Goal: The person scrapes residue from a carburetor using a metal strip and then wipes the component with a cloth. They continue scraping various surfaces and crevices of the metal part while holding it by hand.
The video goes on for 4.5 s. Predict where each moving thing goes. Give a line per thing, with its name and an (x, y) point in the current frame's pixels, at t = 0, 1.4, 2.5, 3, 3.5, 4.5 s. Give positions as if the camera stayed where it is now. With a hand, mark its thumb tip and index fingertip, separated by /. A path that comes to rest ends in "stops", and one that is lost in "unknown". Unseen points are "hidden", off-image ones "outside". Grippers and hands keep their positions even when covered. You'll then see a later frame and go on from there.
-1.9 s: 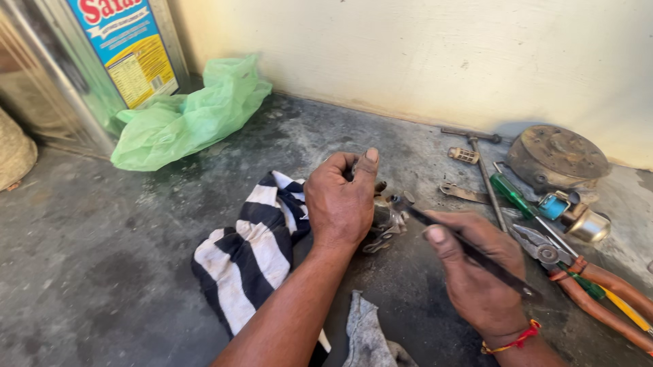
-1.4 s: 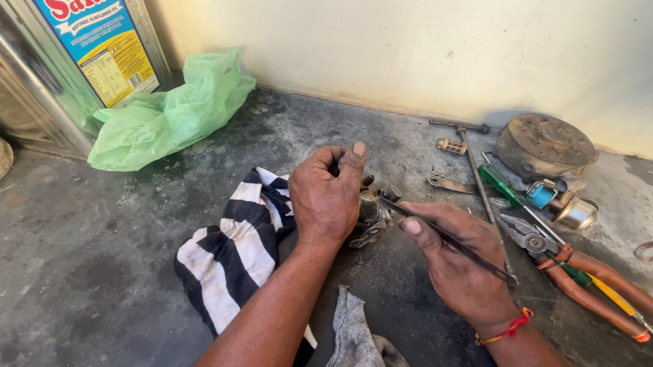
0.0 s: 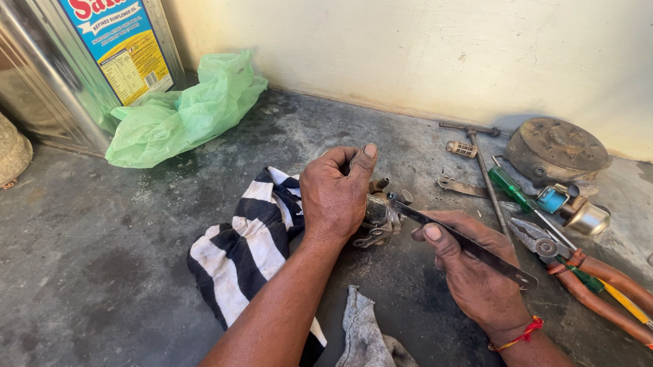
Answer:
flat metal strip (hacksaw blade): (463, 243) (459, 244) (468, 241) (487, 250) (462, 255) (468, 233)
right hand: (428, 231)/(421, 220) (427, 228)/(418, 225) (430, 222)/(421, 227) (449, 226)/(436, 211) (431, 235)/(433, 205) (447, 223)/(451, 189)

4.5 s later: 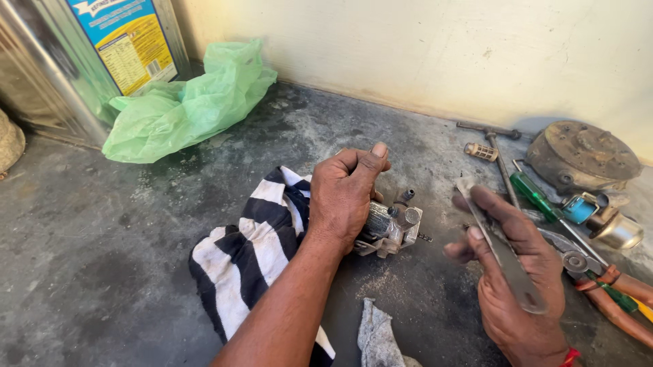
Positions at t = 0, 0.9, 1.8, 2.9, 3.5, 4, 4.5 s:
flat metal strip (hacksaw blade): (497, 245) (507, 231) (431, 233) (435, 248) (419, 249) (415, 245) (421, 246)
right hand: (474, 232)/(478, 195) (509, 221)/(506, 179) (439, 259)/(434, 220) (438, 263)/(434, 239) (418, 258)/(416, 238) stops

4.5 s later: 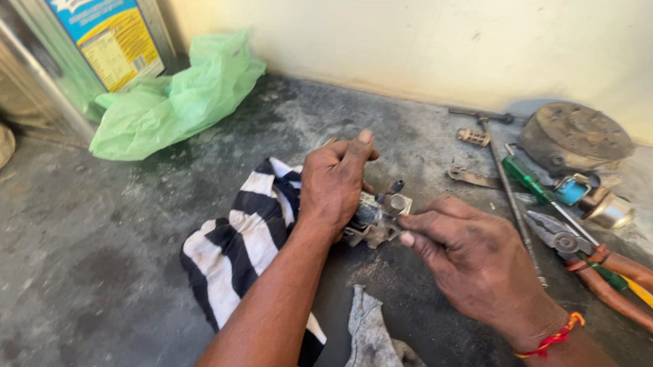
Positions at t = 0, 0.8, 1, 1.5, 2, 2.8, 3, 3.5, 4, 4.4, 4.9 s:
right hand: (408, 238)/(409, 222) (413, 236)/(409, 230) (423, 236)/(422, 222) (419, 227)/(430, 220) (419, 235)/(424, 229) (417, 240)/(420, 227) (423, 234)/(427, 219) (420, 235)/(427, 230) (406, 233)/(416, 229) (428, 250)/(427, 226) (422, 256)/(418, 231)

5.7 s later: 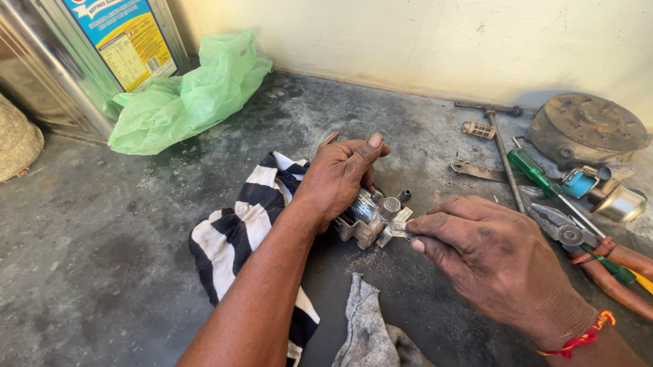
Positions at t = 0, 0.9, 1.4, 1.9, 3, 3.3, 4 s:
flat metal strip (hacksaw blade): (406, 233) (404, 231) (394, 232) (411, 234) (416, 227) (423, 224) (454, 205)
left hand: (385, 135)/(391, 156) (390, 146)/(388, 152) (388, 145)/(387, 152) (388, 145)/(387, 149) (388, 145)/(392, 148) (389, 150)/(389, 153) (384, 147)/(363, 154)
right hand: (416, 248)/(416, 227) (414, 244)/(415, 228) (397, 247)/(402, 222) (397, 246)/(401, 231) (428, 237)/(432, 223) (436, 239)/(440, 226) (465, 218)/(468, 200)

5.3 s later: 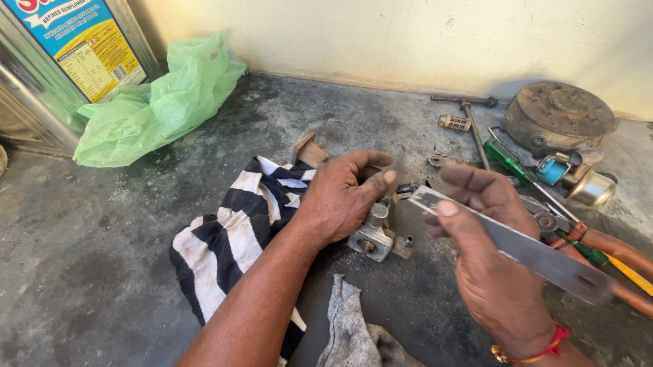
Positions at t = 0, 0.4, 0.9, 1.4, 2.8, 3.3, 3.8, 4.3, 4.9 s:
flat metal strip (hacksaw blade): (508, 244) (482, 234) (467, 237) (465, 243) (454, 272) (444, 277) (442, 274) (453, 282) (448, 287)
left hand: (393, 173)/(389, 163) (378, 177)/(373, 175) (359, 186)/(377, 180) (357, 186)/(376, 188) stops
right hand: (449, 206)/(448, 182) (428, 212)/(419, 199) (422, 211)/(409, 202) (395, 240)/(397, 226) (393, 250)/(388, 232) (390, 249)/(387, 233) (383, 245)/(381, 226) (388, 247)/(386, 231) (389, 248)/(390, 232)

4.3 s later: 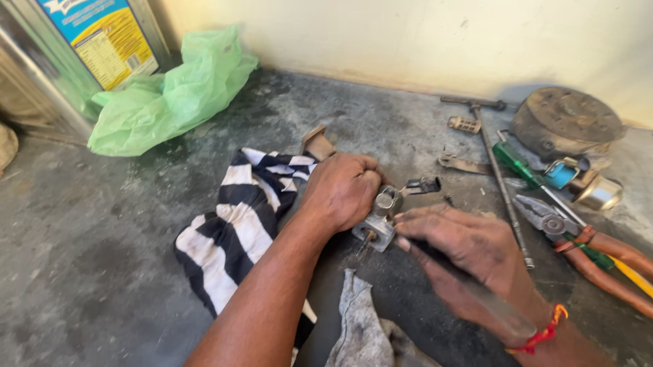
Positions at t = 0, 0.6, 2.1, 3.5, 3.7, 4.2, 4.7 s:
flat metal strip (hacksaw blade): (464, 281) (460, 286) (464, 212) (457, 177) (462, 177) (451, 168) (448, 176)
right hand: (400, 245)/(399, 229) (400, 246)/(403, 230) (405, 225)/(411, 217) (400, 200)/(399, 200) (407, 194)/(399, 198) (397, 198)/(403, 204) (399, 198)/(400, 201)

